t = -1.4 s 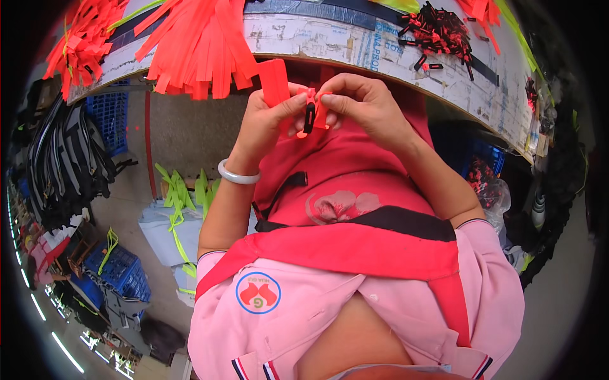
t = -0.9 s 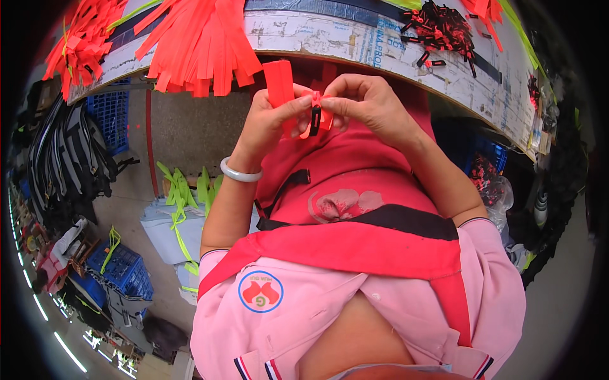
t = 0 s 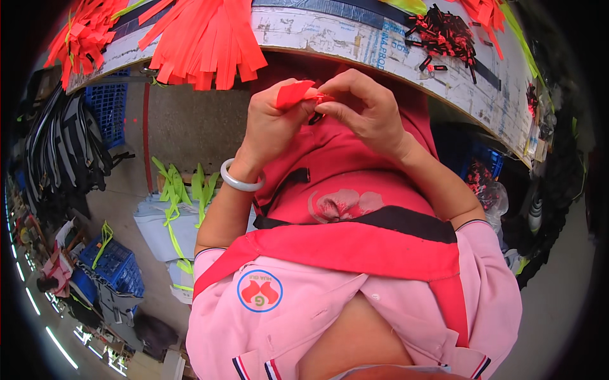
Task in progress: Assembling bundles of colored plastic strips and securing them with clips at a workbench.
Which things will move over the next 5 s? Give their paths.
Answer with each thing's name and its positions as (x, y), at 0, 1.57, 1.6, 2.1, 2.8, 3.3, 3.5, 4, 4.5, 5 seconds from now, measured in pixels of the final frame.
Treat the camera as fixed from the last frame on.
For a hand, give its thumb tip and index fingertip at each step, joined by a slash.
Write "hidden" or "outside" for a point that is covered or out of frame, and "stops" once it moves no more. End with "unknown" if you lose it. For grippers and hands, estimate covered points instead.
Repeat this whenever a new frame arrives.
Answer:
black clip with red tip: (315, 117) (329, 120) (330, 117) (365, 86) (349, 86) (314, 40) (295, 18) outside hidden hidden
red strip: (323, 98) (336, 116) (338, 115) (370, 110) (363, 103) (341, 96) (339, 98) (237, 21) outside outside
red strip: (293, 94) (313, 92) (314, 86) (342, 87) (328, 67) (309, 74) (306, 77) (290, 126) (302, 123) (315, 80)
left hand: (315, 103)/(319, 95) (328, 100)/(335, 99) (329, 98)/(336, 97) (355, 73)/(364, 73) (351, 72)/(355, 72) (338, 86)/(339, 85) (335, 87)/(337, 86) (274, 85)/(282, 84) (305, 86)/(313, 90) (323, 35)/(330, 40)
right hand: (325, 107)/(323, 92) (333, 101)/(335, 94) (336, 98)/(337, 93) (368, 64)/(368, 70) (362, 65)/(361, 75) (335, 111)/(335, 104) (331, 109)/(329, 102) outside (308, 54)/(304, 53) outside

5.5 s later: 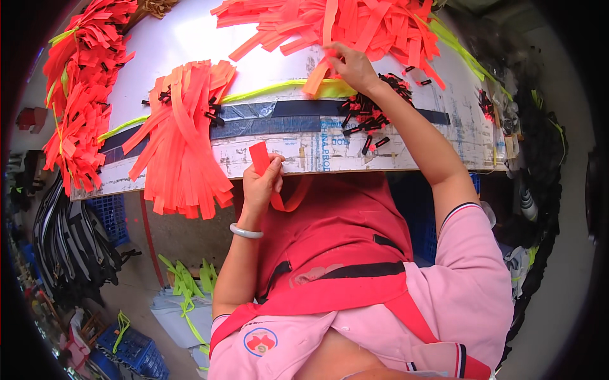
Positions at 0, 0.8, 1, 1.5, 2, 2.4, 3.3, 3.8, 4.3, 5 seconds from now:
red strip: (275, 198) (277, 133) (199, 248) (276, 209) (284, 204) (289, 202) (284, 202) (239, 202) (229, 230) hidden
orange-red strip: (319, 72) (255, 207) (274, 180) (285, 176) (284, 173) (286, 172) (288, 173) (282, 188) (269, 202) hidden
bundle of red strips: hidden hidden hidden hidden (310, 33) (299, 38) (255, 43) (298, 26) (336, 227) (279, 227)
left hand: (278, 160)/(283, 160) (279, 193)/(274, 185) (234, 230)/(260, 220) (299, 209)/(308, 212) (303, 204)/(310, 210) (306, 204)/(313, 208) (301, 203)/(309, 207) (257, 193)/(269, 193) (205, 197)/(230, 182) (279, 194)/(281, 189)
right hand: (331, 61)/(328, 53) (290, 177)/(281, 165) (344, 76)/(336, 69) (352, 33)/(341, 24) (331, 26)/(326, 22) (303, 45)/(299, 41) (250, 50)/(245, 48) outside (327, 240)/(313, 220) (263, 219)/(229, 180)

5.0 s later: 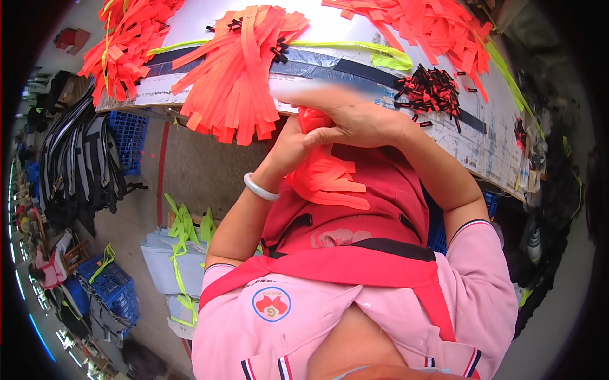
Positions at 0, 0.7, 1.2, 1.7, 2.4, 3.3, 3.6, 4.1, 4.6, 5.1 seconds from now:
bundle of red strips: (319, 161) (313, 166) (318, 167) (332, 173) (330, 167) (328, 165) (326, 165) (328, 159) (318, 160) (324, 165)
handful of black clips: hidden hidden hidden hidden (445, 101) (448, 96) (448, 97) (399, 132) (379, 155) (374, 168)
black clip with red tip: hidden hidden hidden hidden hidden hidden hidden (366, 105) (323, 120) (335, 134)
left hand: (330, 127)/(332, 126) (320, 125)/(329, 119) (325, 133)/(323, 131) (343, 151)/(337, 148) (344, 150)/(340, 152) (342, 153)/(339, 157) (340, 148)/(341, 150) (346, 128)/(350, 121) (317, 118)/(324, 115) (331, 132)/(336, 127)
right hand: (309, 145)/(286, 100) (335, 113)/(334, 107) (341, 128)/(335, 132) (335, 152)/(332, 159) (401, 111)/(424, 93) (454, 80)/(447, 78) (456, 82)/(446, 76) (392, 104)/(377, 114) (360, 132)/(346, 129) (350, 138)/(344, 156)

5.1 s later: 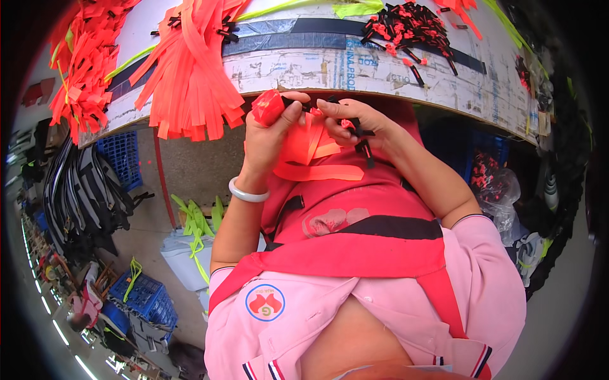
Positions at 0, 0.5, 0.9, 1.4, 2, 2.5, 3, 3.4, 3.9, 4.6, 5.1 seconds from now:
bundle of red strips: (300, 142) (299, 147) (298, 147) (297, 149) (301, 150) (298, 150) (301, 150) (284, 150) (279, 153) (279, 159) (286, 155)
handful of black clips: (358, 133) (358, 114) (345, 125) (341, 124) (339, 126) (335, 130) (338, 122) (354, 131) (340, 132) (339, 138) (330, 138)
black clip with red tip: (304, 105) (323, 83) (298, 92) (295, 100) (305, 110) (300, 109) (297, 102) (296, 135) (292, 141) (299, 150) (304, 136)
left hand: (297, 105)/(303, 98) (299, 114)/(301, 104) (305, 119)/(307, 112) (307, 120)/(310, 117) (308, 119)/(309, 119) (307, 117)/(310, 118) (304, 118)/(305, 116) (282, 116)/(284, 108) (279, 119)/(285, 110) (287, 127)/(291, 119) (292, 123)/(296, 117)
right hand: (323, 106)/(322, 126) (337, 89)/(325, 97) (322, 99)/(318, 106) (317, 104)/(314, 109) (316, 108)/(314, 109) (310, 107)/(312, 108) (304, 113)/(299, 105) (319, 115)/(319, 117) (306, 117)/(307, 118) (305, 129)/(310, 129) (305, 116)/(305, 113)

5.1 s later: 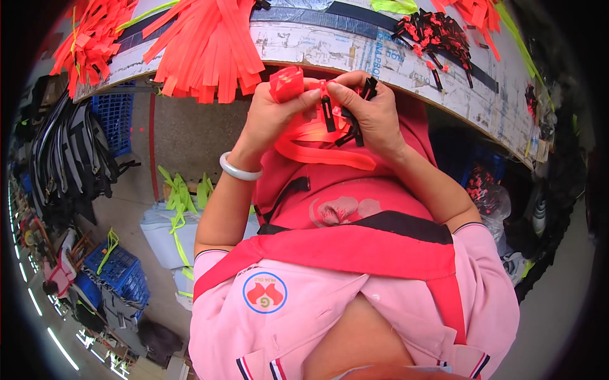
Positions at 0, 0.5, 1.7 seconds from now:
bundle of red strips: (304, 127) (310, 129) (315, 134)
black clip with red tip: (327, 111) (327, 121) (321, 129)
left hand: (319, 95)/(322, 90) (324, 104)/(324, 98) (326, 109)/(329, 105)
right hand: (334, 90)/(332, 89) (325, 109)/(330, 96) (328, 111)/(331, 102)

